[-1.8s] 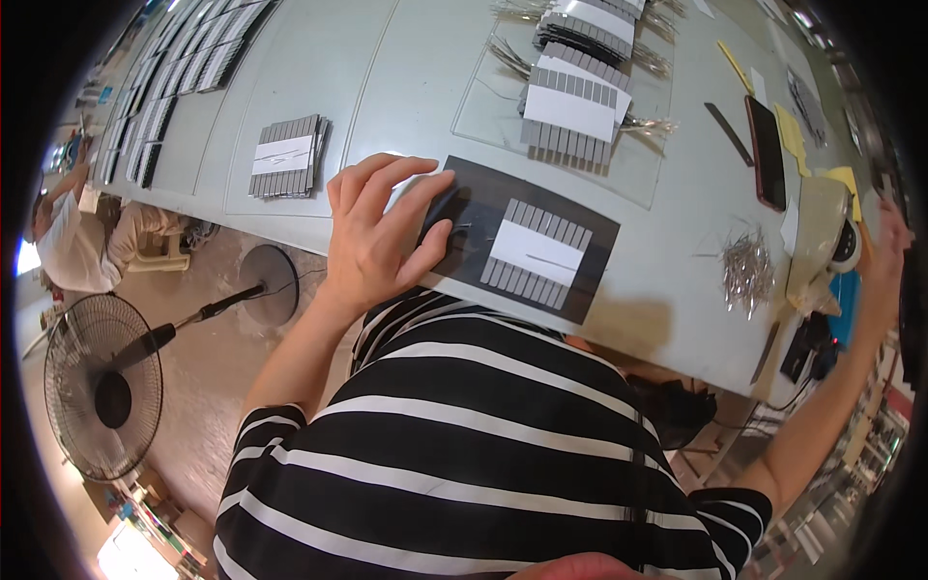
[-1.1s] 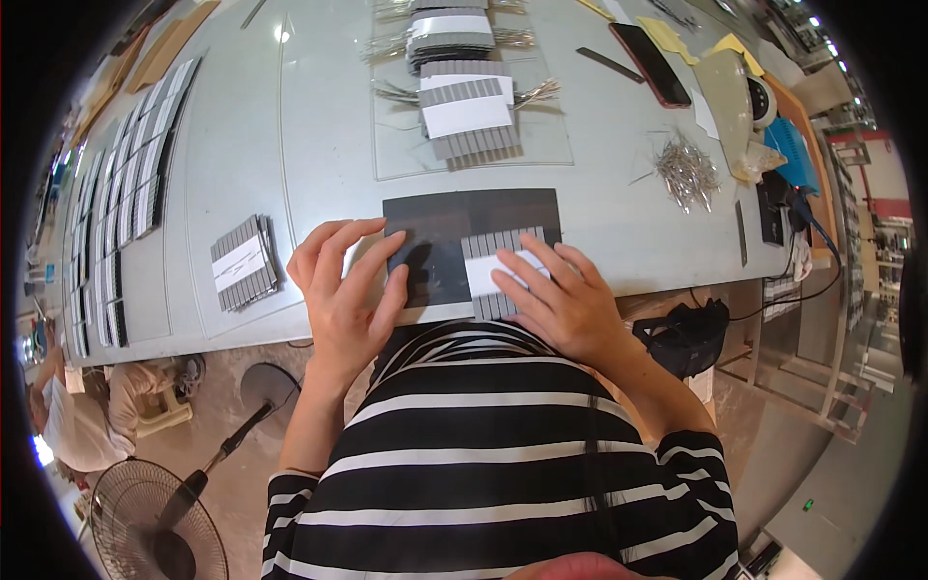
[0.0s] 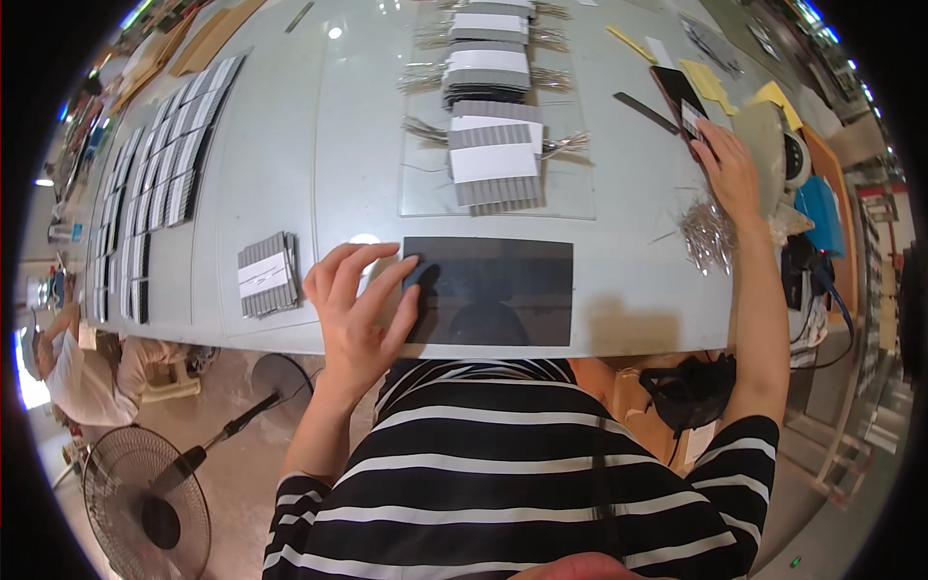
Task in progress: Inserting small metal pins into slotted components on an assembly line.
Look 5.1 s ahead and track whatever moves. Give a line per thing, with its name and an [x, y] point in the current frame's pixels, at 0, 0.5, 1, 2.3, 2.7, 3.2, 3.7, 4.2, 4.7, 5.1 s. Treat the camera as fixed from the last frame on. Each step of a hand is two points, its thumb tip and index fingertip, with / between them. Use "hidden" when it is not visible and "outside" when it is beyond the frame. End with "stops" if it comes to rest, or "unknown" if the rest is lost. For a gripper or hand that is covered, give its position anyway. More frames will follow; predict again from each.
gray slotted panel with white band: [494, 162] [494, 162] [496, 247] [500, 301] stops
left hand: [407, 291]/[411, 262] [422, 176]/[435, 147] [422, 258]/[433, 249] [484, 361]/[490, 313] [485, 363]/[491, 317] [441, 349]/[430, 316] [472, 344]/[470, 300] [492, 338]/[490, 300] stops
right hand: [701, 143]/[701, 123] [567, 173]/[574, 176] [563, 239]/[565, 243] [543, 354]/[547, 306] [517, 366]/[514, 312] [512, 369]/[512, 312] [509, 368]/[510, 314] stops

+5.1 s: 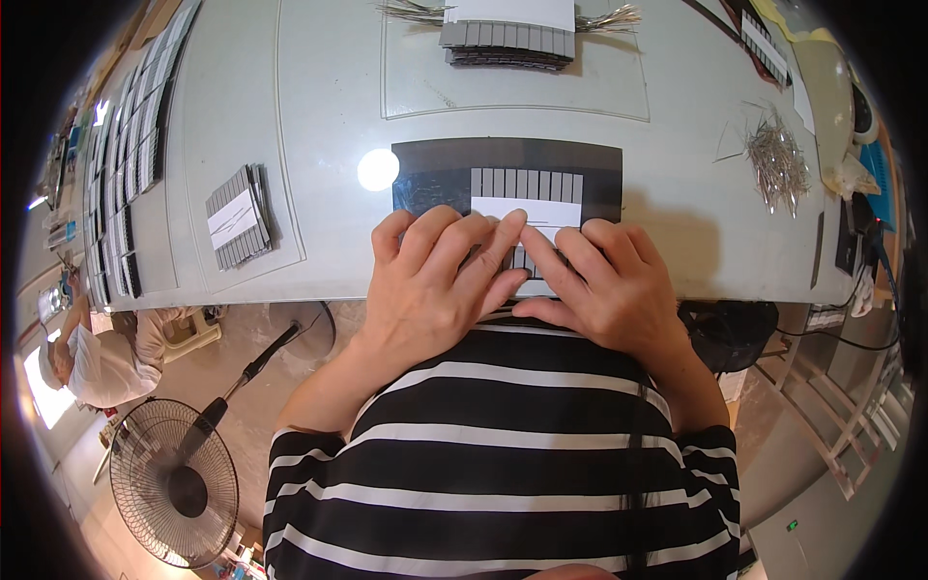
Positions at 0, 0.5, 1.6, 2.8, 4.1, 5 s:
gray slotted panel with white band: [526, 220] [527, 222] [513, 213] [531, 220] [531, 217] [254, 203]
left hand: [512, 272]/[516, 218] [510, 273]/[516, 217] [474, 255]/[489, 210] [517, 268]/[527, 214] [513, 263]/[523, 209] [249, 243]/[235, 204]
right hand: [528, 305]/[534, 239] [527, 307]/[551, 235] [862, 179]/[853, 183] [585, 229]/[583, 215] [555, 204]/[614, 137] [602, 189]/[643, 130]

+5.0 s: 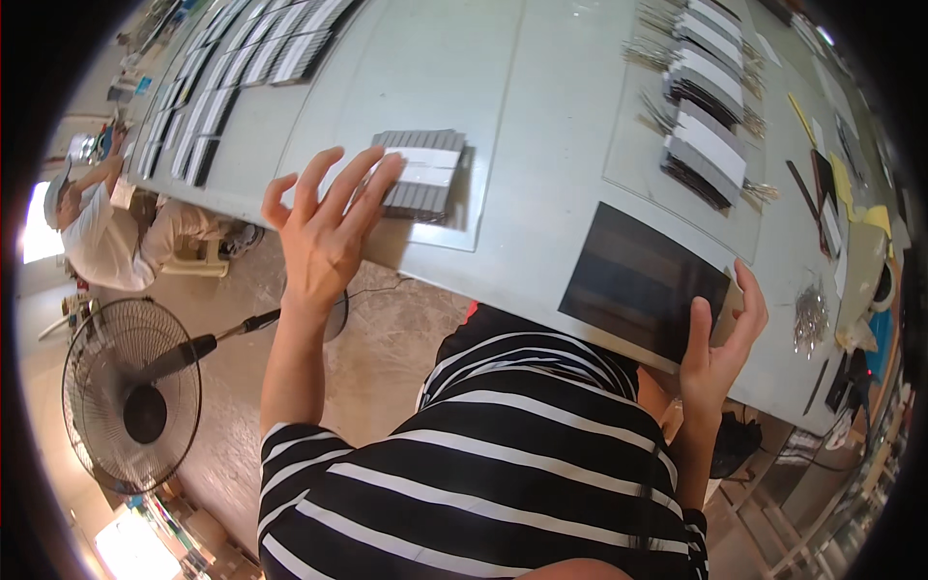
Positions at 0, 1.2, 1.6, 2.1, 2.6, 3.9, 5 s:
gray slotted panel with white band: [418, 168] hidden hidden [393, 171] stops
gray slotted panel with white band: [709, 146] [709, 146] [702, 154] [701, 171] [696, 218] [653, 297] [652, 296]
left hand: [371, 202]/[392, 157] [634, 115]/[635, 114] [630, 121]/[630, 118] [607, 147]/[618, 146] [598, 187]/[607, 188] [587, 355]/[615, 298] [575, 324]/[577, 275]
right hand: [698, 299]/[739, 267] [738, 194]/[743, 189] [736, 196]/[740, 189] [738, 212]/[744, 197] [732, 254]/[740, 252] [662, 346]/[692, 317] [606, 360]/[637, 306]

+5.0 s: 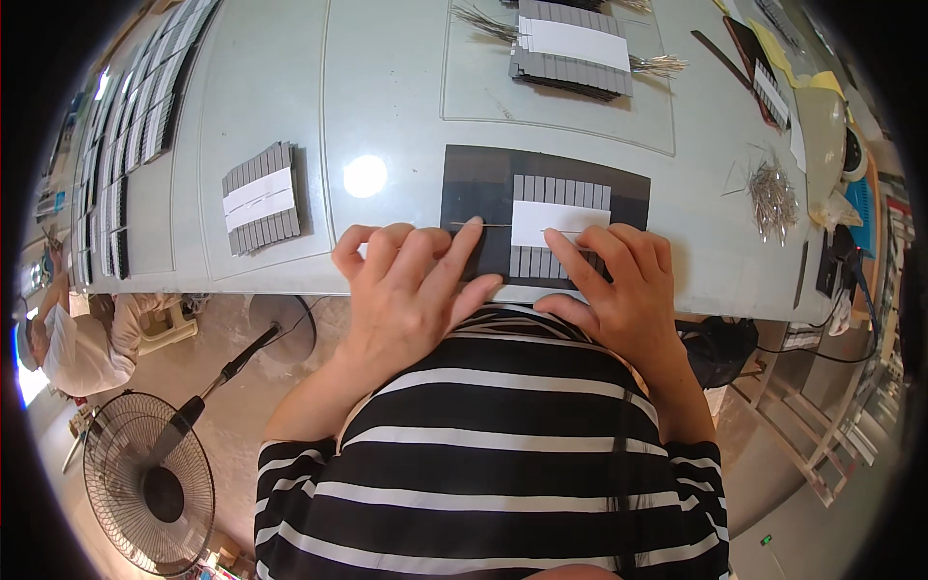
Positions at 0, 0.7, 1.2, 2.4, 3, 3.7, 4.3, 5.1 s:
gray slotted panel with white band: [561, 226] [556, 227] [552, 231] [529, 216] [535, 211] [563, 224] stops
left hand: [490, 279]/[471, 228] [524, 268]/[525, 223] [529, 268]/[539, 226] [490, 248]/[514, 215] [499, 251]/[522, 218] [539, 266]/[552, 223] [540, 269]/[552, 223] [543, 272]/[546, 227]
right hand: [542, 305]/[555, 240] [537, 304]/[553, 240] [536, 304]/[563, 249] [847, 197]/[844, 196] [838, 209]/[835, 211] [635, 236]/[635, 218] [588, 238]/[594, 229] [584, 220]/[660, 162]

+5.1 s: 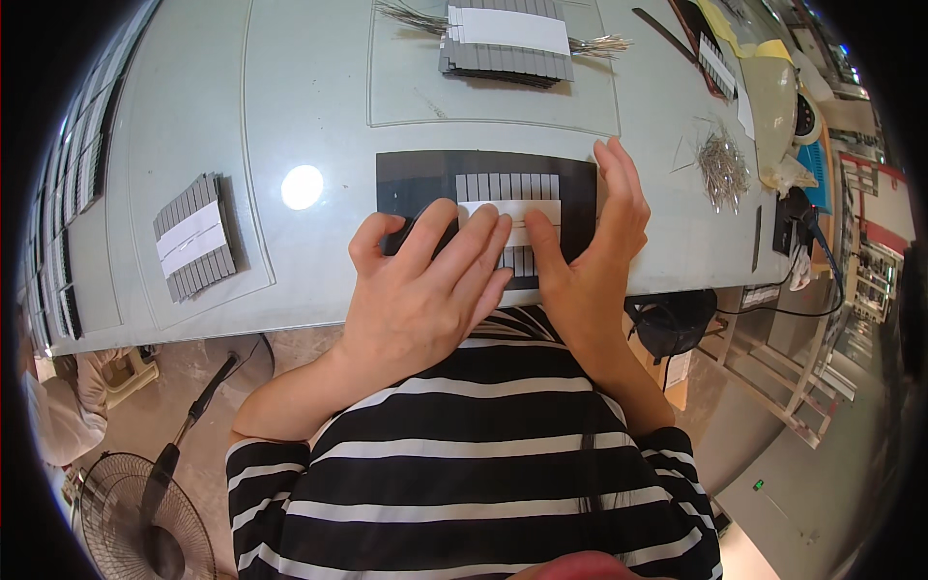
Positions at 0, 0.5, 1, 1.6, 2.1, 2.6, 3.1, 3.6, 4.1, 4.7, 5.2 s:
gray slotted panel with white band: [509, 225] [508, 257] [224, 211] [204, 230] [235, 288] [299, 324] hidden hidden hidden hidden hidden
stack of gray slotted panels: [194, 239] [194, 239] [194, 239] [194, 239] [239, 290] [302, 318] [522, 218] [512, 226] [517, 214] stops
left hand: [491, 272]/[489, 226] [473, 308]/[481, 259] [202, 266]/[195, 219] [208, 290]/[166, 272] [253, 332]/[274, 306] [309, 334]/[310, 291] [484, 239]/[477, 211] [510, 260]/[501, 178] [521, 257]/[500, 160] [527, 267]/[504, 163] [504, 233]/[497, 161]
right hand: [528, 213]/[604, 145] [595, 195]/[631, 150] [595, 191]/[615, 150] [232, 203]/[205, 155] [241, 255]/[204, 231] [323, 308]/[266, 180] [515, 228]/[529, 202] [505, 250]/[522, 174] [499, 244]/[572, 125] [470, 251]/[569, 128] [466, 246]/[562, 126]

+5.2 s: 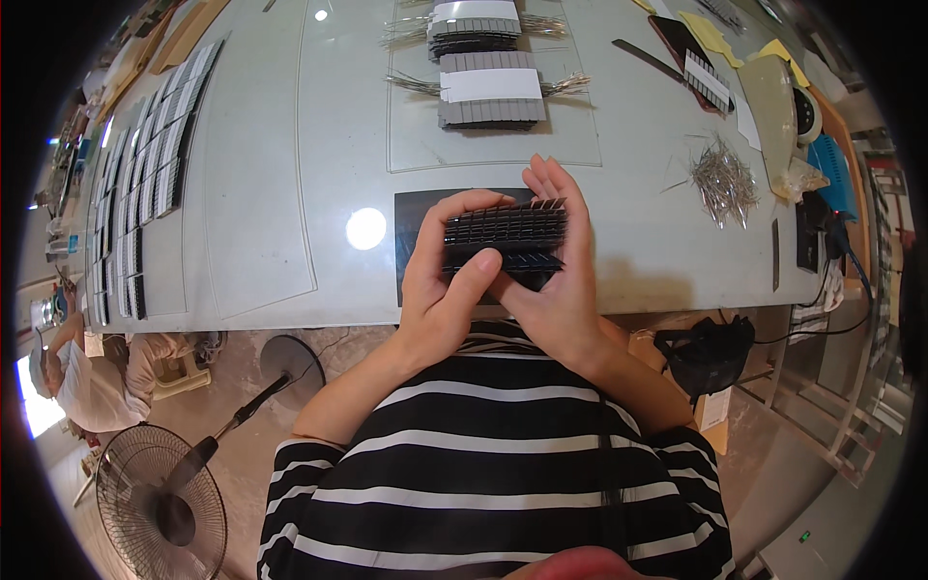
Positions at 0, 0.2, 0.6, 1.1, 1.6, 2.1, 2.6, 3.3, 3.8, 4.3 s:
stack of gray slotted panels: [503, 239] [504, 237] [502, 242] [502, 243] [503, 244] [502, 243] [515, 258] [529, 242] [207, 212] [170, 232]
right hand: [475, 272]/[546, 163] [479, 272]/[548, 162] [539, 309]/[582, 232] [543, 309]/[567, 244] [553, 305]/[575, 236] [553, 306]/[572, 237] [509, 293]/[549, 198] [540, 243]/[556, 207] [470, 207]/[469, 139] [481, 201]/[474, 144]

